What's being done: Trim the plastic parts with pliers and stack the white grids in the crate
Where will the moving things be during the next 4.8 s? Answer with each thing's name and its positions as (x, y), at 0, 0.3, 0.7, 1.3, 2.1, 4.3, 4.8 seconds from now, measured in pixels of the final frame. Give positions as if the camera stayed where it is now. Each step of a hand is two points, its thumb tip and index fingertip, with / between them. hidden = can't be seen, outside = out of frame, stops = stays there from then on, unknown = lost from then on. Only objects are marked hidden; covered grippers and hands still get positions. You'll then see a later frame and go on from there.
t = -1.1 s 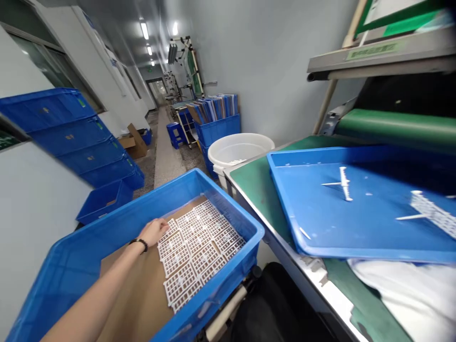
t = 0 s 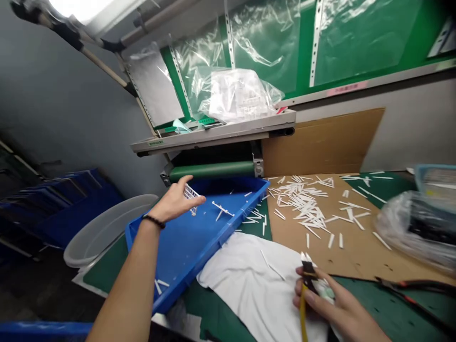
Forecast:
yellow-handled cutting pliers: (308, 274) (310, 270) (278, 296) (276, 296) hidden hidden hidden
white plastic grid: (191, 194) (255, 283) (259, 294) (258, 290) (255, 289) hidden hidden
left hand: (203, 200)/(191, 180) (260, 297)/(236, 252) (272, 309)/(246, 265) (274, 309)/(241, 261) (279, 316)/(241, 261) unknown
right hand: (308, 285)/(298, 277) (311, 291)/(298, 267) (318, 334)/(284, 311) (304, 328)/(277, 306) unknown

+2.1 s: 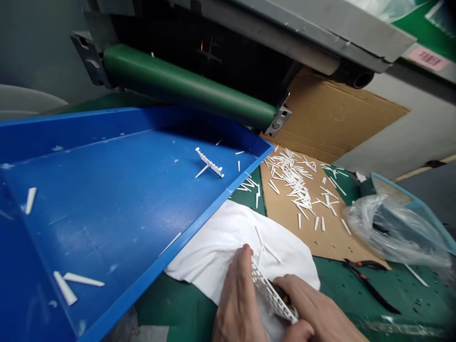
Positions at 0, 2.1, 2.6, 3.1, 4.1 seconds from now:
white plastic grid: (209, 163) (209, 163) (209, 163) (217, 145) (220, 265)

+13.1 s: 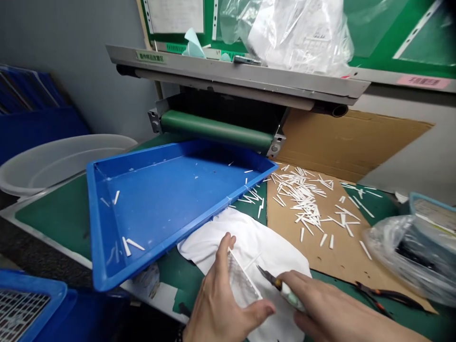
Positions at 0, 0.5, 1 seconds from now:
yellow-handled cutting pliers: (278, 284) (264, 281) (265, 282)
left hand: (270, 308)/(228, 236) (266, 309)/(231, 238) (261, 299)/(232, 239)
right hand: (302, 314)/(278, 291) (287, 306)/(265, 283) (289, 309)/(267, 290)

